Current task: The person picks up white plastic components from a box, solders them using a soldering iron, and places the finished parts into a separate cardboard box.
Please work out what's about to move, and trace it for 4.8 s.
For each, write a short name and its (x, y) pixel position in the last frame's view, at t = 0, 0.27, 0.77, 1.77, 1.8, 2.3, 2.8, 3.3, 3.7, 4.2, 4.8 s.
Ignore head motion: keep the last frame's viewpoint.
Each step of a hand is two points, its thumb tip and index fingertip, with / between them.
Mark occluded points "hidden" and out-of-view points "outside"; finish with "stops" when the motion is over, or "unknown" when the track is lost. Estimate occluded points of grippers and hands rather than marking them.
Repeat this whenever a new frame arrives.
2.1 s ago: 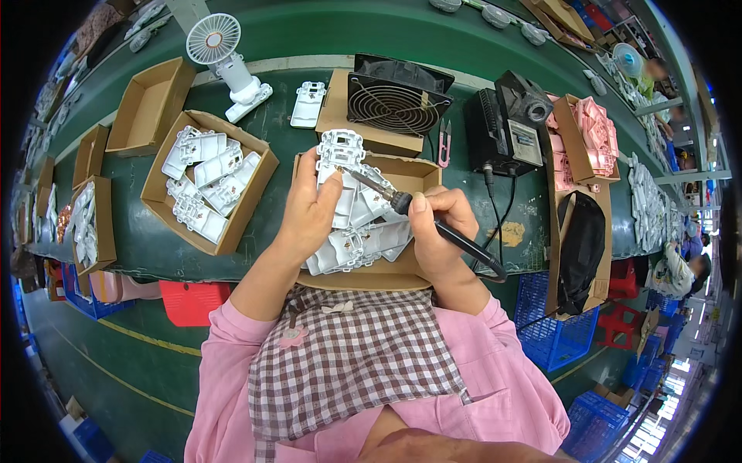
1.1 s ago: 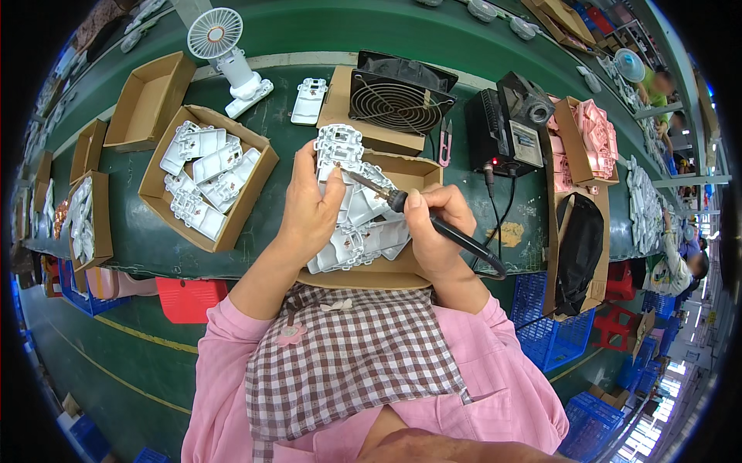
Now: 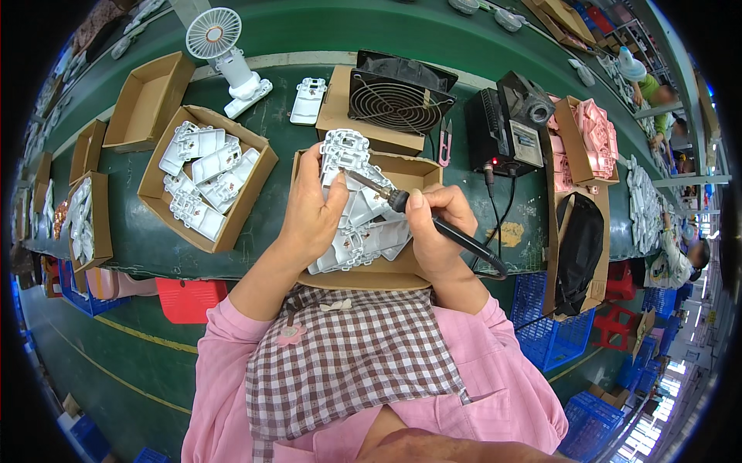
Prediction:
black soldering iron: (414, 208) (428, 209) (442, 215) (421, 206) (421, 206) (425, 207) (423, 206) (423, 206) (439, 214) (421, 208) (418, 207)
small stack of white plastic housings: (343, 161) (342, 158) (358, 157) (341, 161) (341, 161) (344, 163) (347, 164) (346, 163) (308, 147) (339, 164) (339, 164)
white plastic housing: hidden hidden (366, 219) (339, 253) stops
left hand: (341, 176)/(331, 147) (341, 174)/(332, 146) (358, 166)/(365, 159) (342, 170)/(336, 159) (342, 170)/(336, 159) (345, 172)/(341, 158) (345, 174)/(345, 160) (348, 173)/(344, 159) (331, 157)/(311, 140) (342, 167)/(350, 163) (341, 168)/(349, 162)
right hand: (408, 196)/(419, 205) (429, 197)/(436, 209) (445, 210)/(452, 212) (418, 194)/(428, 203) (418, 194)/(428, 203) (424, 195)/(434, 205) (421, 195)/(429, 204) (421, 195)/(431, 203) (447, 204)/(451, 213) (419, 197)/(429, 207) (416, 195)/(427, 205)

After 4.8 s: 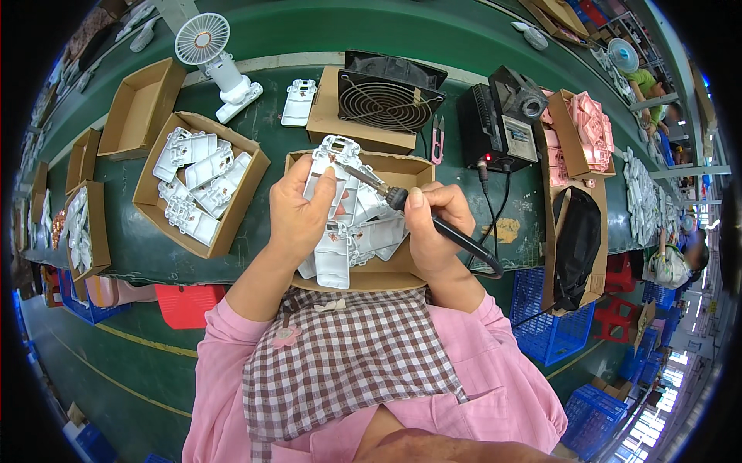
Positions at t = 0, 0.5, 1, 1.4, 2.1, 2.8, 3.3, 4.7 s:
black soldering iron: (410, 206) (413, 205) (421, 206) (428, 208) (443, 203) (563, 256) (542, 227) (509, 233)
shallow cardboard box full of white parts: (361, 222) (361, 222) (361, 222) (361, 222) (361, 222) (311, 128) outside (300, 8)
small stack of white plastic housings: (330, 166) (334, 167) (335, 168) (332, 167) (325, 183) hidden hidden hidden
white plastic housing: (332, 256) (332, 256) (332, 256) (332, 256) (332, 256) (200, 149) hidden hidden
left hand: (332, 169)/(340, 163) (336, 172)/(343, 170) (337, 174)/(345, 167) (333, 174)/(338, 165) (302, 224)/(279, 202) (155, 118)/(174, 123) (319, 3)/(323, 9) (141, 258)/(138, 242)

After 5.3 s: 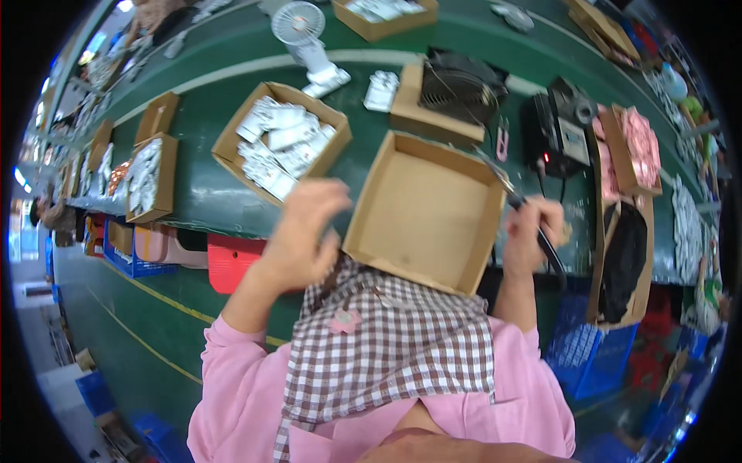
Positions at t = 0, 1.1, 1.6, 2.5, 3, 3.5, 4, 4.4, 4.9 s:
black soldering iron: (521, 206) (477, 212) (474, 210) (473, 208) stops
cardboard tray of white parts: (282, 142) (272, 160) stops
thick stack of white plastic housings: hidden (245, 173) (277, 160) (286, 171) (284, 169) (270, 146) (298, 132) (259, 149) (262, 159)
left hand: (329, 234)/(347, 202) (237, 180)/(248, 144) (272, 167)/(272, 134) (267, 173)/(283, 158) (269, 179)/(289, 158) (279, 143)/(281, 144) (306, 132)/(291, 126) (270, 152)/(266, 148) (270, 164)/(261, 150)
right hand: (525, 203)/(530, 205) (477, 211)/(487, 211) (472, 209)/(483, 207) (468, 206)/(481, 206) stops

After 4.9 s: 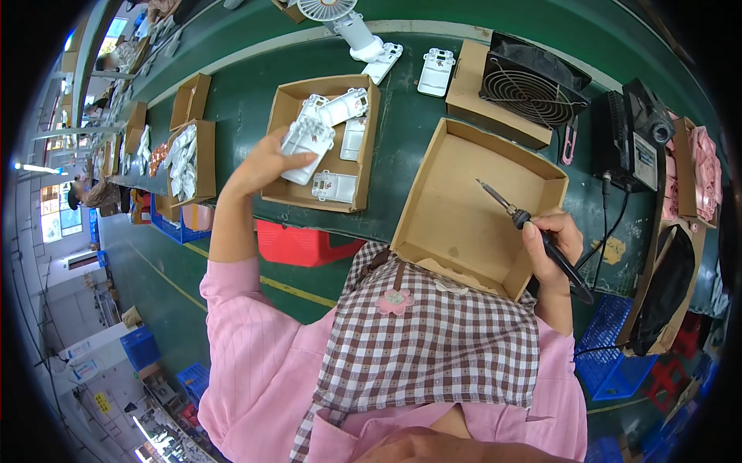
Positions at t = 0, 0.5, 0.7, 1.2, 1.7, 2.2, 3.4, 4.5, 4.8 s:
black soldering iron: (529, 226) (529, 226) (533, 226) (573, 226) (543, 218) (541, 217) (540, 213) (536, 217) (535, 216)
thick stack of white plastic housings: (306, 148) (343, 123) (310, 112) (440, 141) (463, 136) stops
left hand: (315, 157)/(304, 136) (349, 140)/(326, 103) (327, 128)/(305, 93) (454, 173)/(450, 119) (484, 165)/(458, 117) (486, 168)/(454, 113) (484, 169)/(452, 115) (461, 154)/(444, 110) (464, 157)/(447, 109)
right hand: (525, 225)/(538, 225) (526, 224)/(538, 226) (530, 224)/(541, 225) (585, 229)/(589, 225) (546, 211)/(553, 218) (542, 208)/(550, 218) (542, 202)/(549, 212) (536, 207)/(543, 217) (534, 204)/(541, 215)

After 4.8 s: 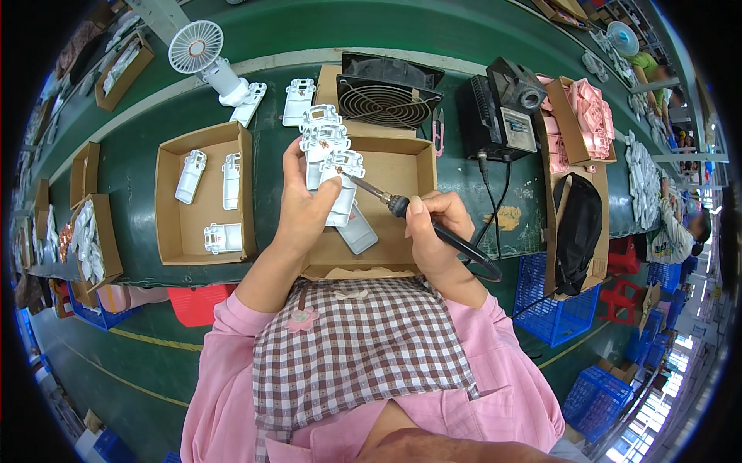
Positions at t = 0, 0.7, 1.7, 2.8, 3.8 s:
white plastic housing: hidden hidden (348, 206) (350, 229) (350, 229)
left hand: (333, 179)/(310, 138) (338, 180)/(313, 139) (332, 167)/(335, 143) (336, 172)/(329, 146) (340, 174)/(334, 150)
right hand: (409, 203)/(418, 211) (410, 202)/(419, 209) (429, 209)/(435, 212) (405, 198)/(417, 204) (409, 198)/(419, 203)

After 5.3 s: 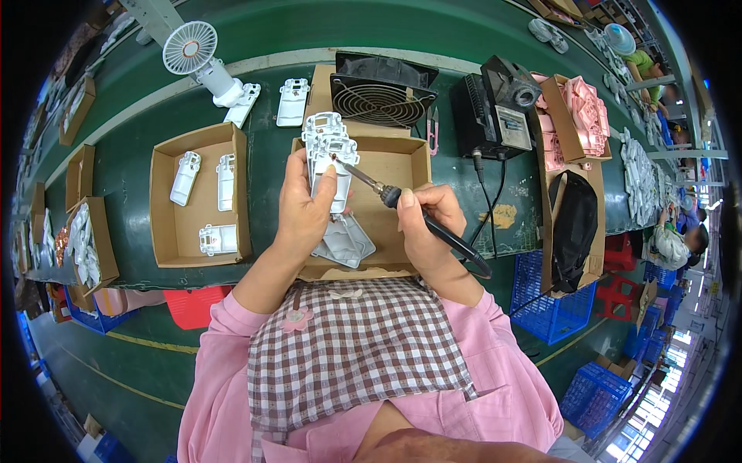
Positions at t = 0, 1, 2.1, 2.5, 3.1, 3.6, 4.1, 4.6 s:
black soldering iron: (406, 206) hidden (420, 211) (421, 211) (409, 207) stops
white plastic housing: hidden hidden hidden (354, 202) (371, 191) stops
left hand: (331, 168)/(327, 155) (334, 172)/(328, 156) (337, 172)/(331, 154) (354, 186)/(335, 146) (332, 172)/(326, 146) stops

